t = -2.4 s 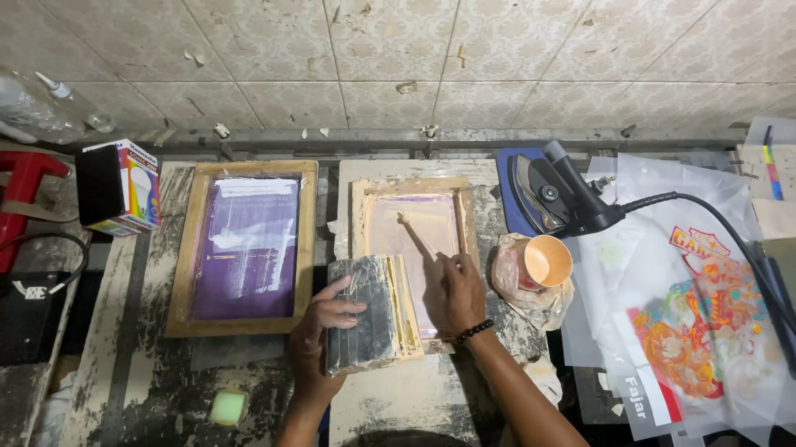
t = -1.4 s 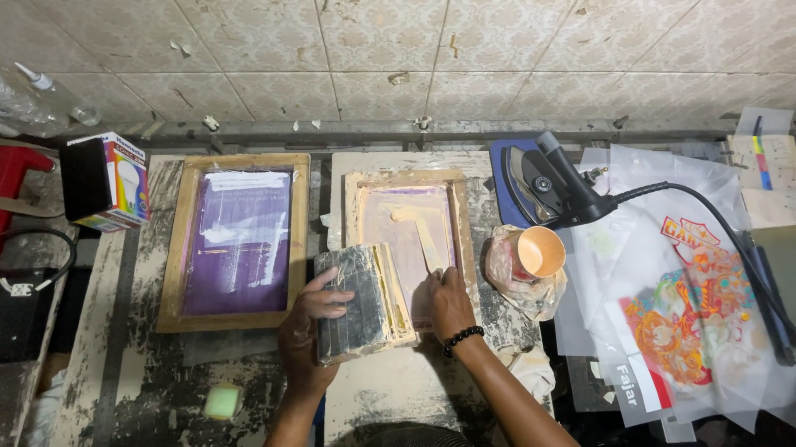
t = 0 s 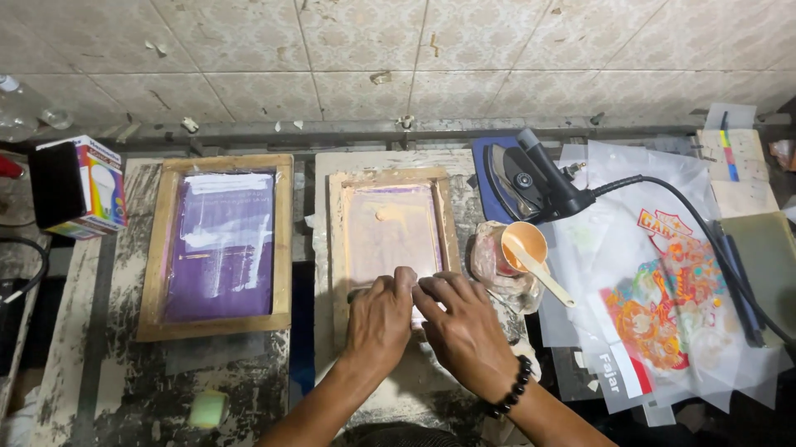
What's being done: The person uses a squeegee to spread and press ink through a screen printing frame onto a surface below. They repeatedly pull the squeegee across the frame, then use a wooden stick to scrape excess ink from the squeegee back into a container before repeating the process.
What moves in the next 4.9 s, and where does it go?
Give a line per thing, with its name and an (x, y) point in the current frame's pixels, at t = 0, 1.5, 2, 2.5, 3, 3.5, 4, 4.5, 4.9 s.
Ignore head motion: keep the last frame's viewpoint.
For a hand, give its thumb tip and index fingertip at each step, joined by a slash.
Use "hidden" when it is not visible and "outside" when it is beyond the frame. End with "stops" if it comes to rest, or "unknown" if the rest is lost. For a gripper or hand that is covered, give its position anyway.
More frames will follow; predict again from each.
metal-handled squeegee: (393, 302) (385, 233) (395, 243) (388, 236) (395, 253) (393, 263) (396, 260) (393, 256) (392, 236)
right hand: (453, 318)/(413, 286) (405, 240)/(390, 236) (403, 274)/(393, 234) (394, 239)/(394, 231) (399, 260)/(394, 240) (399, 253)/(402, 253) (401, 264)/(393, 244) (399, 253)/(396, 251) (399, 244)/(390, 224)

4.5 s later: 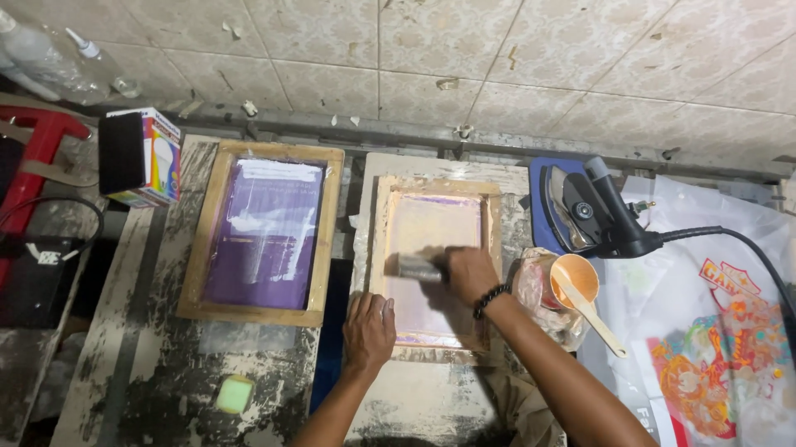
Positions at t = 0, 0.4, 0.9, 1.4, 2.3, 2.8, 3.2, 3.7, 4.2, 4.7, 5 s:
metal-handled squeegee: (432, 268) (433, 248) (434, 233) (432, 246) (428, 298) (489, 283) (547, 265) (571, 234) (552, 215) (468, 234) (439, 237)
wooden screen frame with peach ink: (434, 267) (434, 267) (434, 267) (434, 267) (434, 267) (434, 267) (439, 270) (449, 257) (458, 249) (434, 269) (435, 269)
left hand: (389, 301)/(385, 311) (389, 301)/(385, 312) (389, 302)/(385, 313) (389, 302)/(385, 312) (383, 300)/(382, 314) (399, 370)/(392, 339) (398, 364)/(390, 346) (395, 327)/(388, 309) (400, 307)/(390, 291) (399, 371)/(392, 350) (396, 318)/(379, 295)
right hand: (439, 266)/(436, 263) (439, 256)/(433, 235) (438, 237)/(439, 232) (444, 261)/(435, 231) (438, 301)/(442, 311) (492, 300)/(497, 295) (546, 282)/(547, 271) (568, 250)/(576, 238) (541, 228)/(550, 217) (472, 250)/(472, 238) (450, 239)/(441, 229)

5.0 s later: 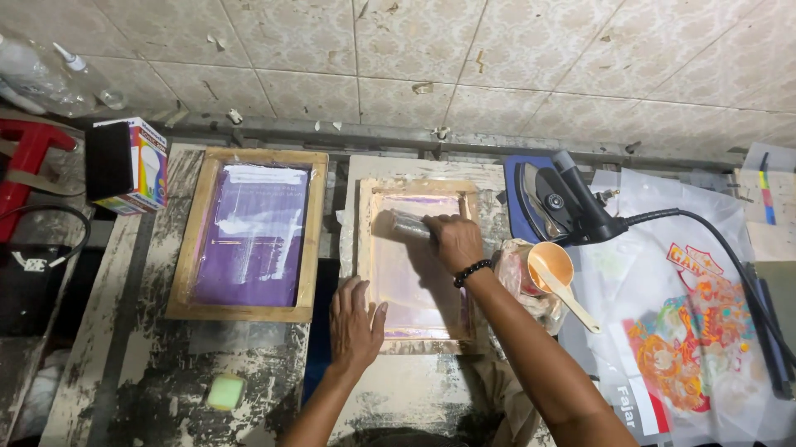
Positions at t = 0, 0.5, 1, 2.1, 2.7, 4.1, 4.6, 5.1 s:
metal-handled squeegee: (423, 228) (420, 242) (421, 268) (423, 232) (418, 231) (423, 229) (419, 209) (419, 293)
left hand: (383, 305)/(367, 284) (378, 292)/(366, 271) (376, 290)/(365, 271) (378, 290)/(366, 271) (377, 291)/(365, 271) (377, 291)/(367, 272) (377, 292)/(367, 273) (367, 292)/(363, 272)
right hand: (433, 230)/(424, 220) (426, 246)/(418, 229) (426, 261)/(424, 261) (428, 241)/(424, 233) (421, 237)/(424, 233) (426, 248)/(423, 230) (427, 212)/(428, 213) (434, 292)/(437, 295)

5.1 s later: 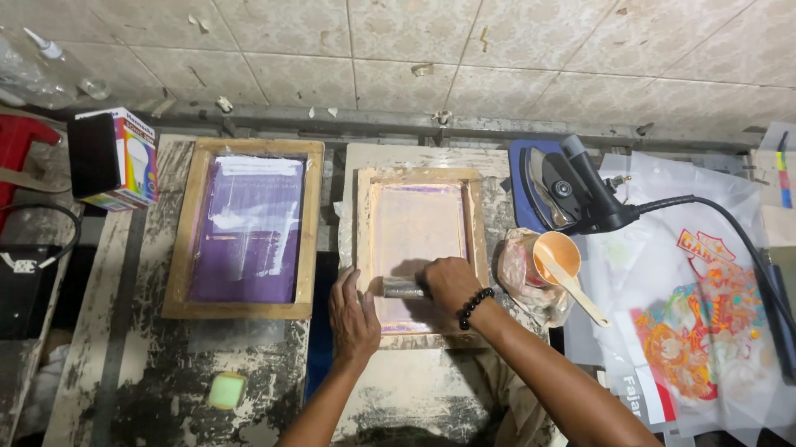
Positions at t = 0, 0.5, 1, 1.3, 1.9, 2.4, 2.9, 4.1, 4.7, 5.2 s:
metal-handled squeegee: (419, 288) (463, 263) (516, 242) (520, 241) (521, 205) (462, 225) (425, 212) (419, 260) (413, 208) (421, 228)
wooden screen frame with peach ink: (422, 256) (422, 256) (423, 256) (427, 252) (438, 242) (416, 256) stops
left hand: (365, 290)/(361, 269) (386, 358)/(374, 330) (373, 354)/(376, 330) (374, 339)/(372, 317) (364, 303)/(366, 290) (370, 349)/(371, 327) (372, 350)/(370, 338) (380, 284)/(369, 264) stops
right hand: (435, 287)/(438, 289) (473, 284)/(473, 275) (516, 262)/(519, 252) (522, 259)/(527, 249) (525, 219)/(530, 208) (465, 224)/(483, 232) (442, 216)/(431, 209) (431, 256)/(434, 263) (422, 215)/(426, 218) (427, 243)/(425, 242)

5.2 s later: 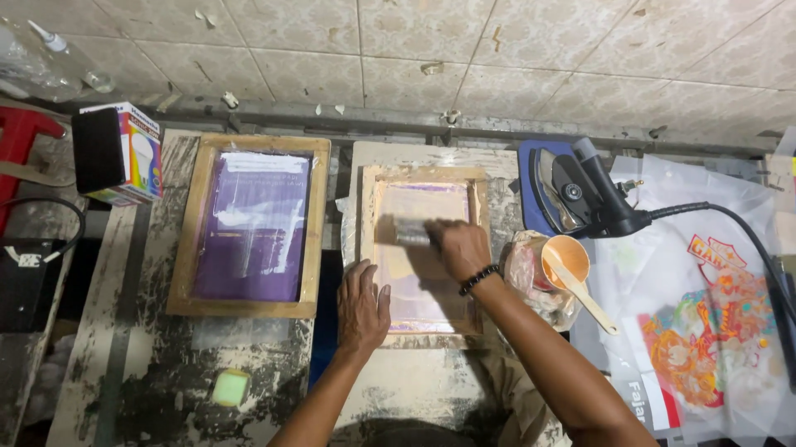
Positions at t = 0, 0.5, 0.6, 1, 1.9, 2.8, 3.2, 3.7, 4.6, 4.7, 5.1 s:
metal-handled squeegee: (428, 233) (419, 206) (416, 205) (425, 282) (420, 247) (420, 208) (426, 285) (432, 290) (421, 218) (426, 212) (443, 206)
right hand: (434, 249)/(431, 247) (434, 211)/(434, 220) (431, 204)/(431, 212) (439, 288)/(440, 286) (432, 248)/(433, 254) (433, 209)/(434, 215) (440, 286)/(442, 285) (435, 301)/(436, 288) (423, 226)/(428, 215) (429, 223)/(434, 210) (447, 220)/(459, 205)

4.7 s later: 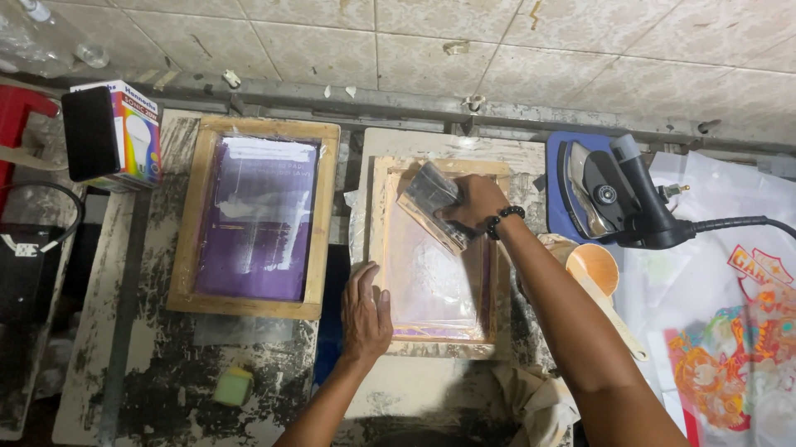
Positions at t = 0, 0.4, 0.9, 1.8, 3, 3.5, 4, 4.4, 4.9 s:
metal-handled squeegee: (440, 207) (460, 203) (440, 291) (439, 199) (452, 266) (457, 279) (475, 283) (485, 269) (451, 220)
right hand: (443, 219)/(449, 205) (463, 218)/(477, 201) (439, 306)/(438, 282) (446, 214)/(434, 187) (466, 268)/(476, 263) (467, 283)/(481, 282) (483, 284)/(499, 293) (488, 273)/(506, 254) (460, 234)/(456, 222)

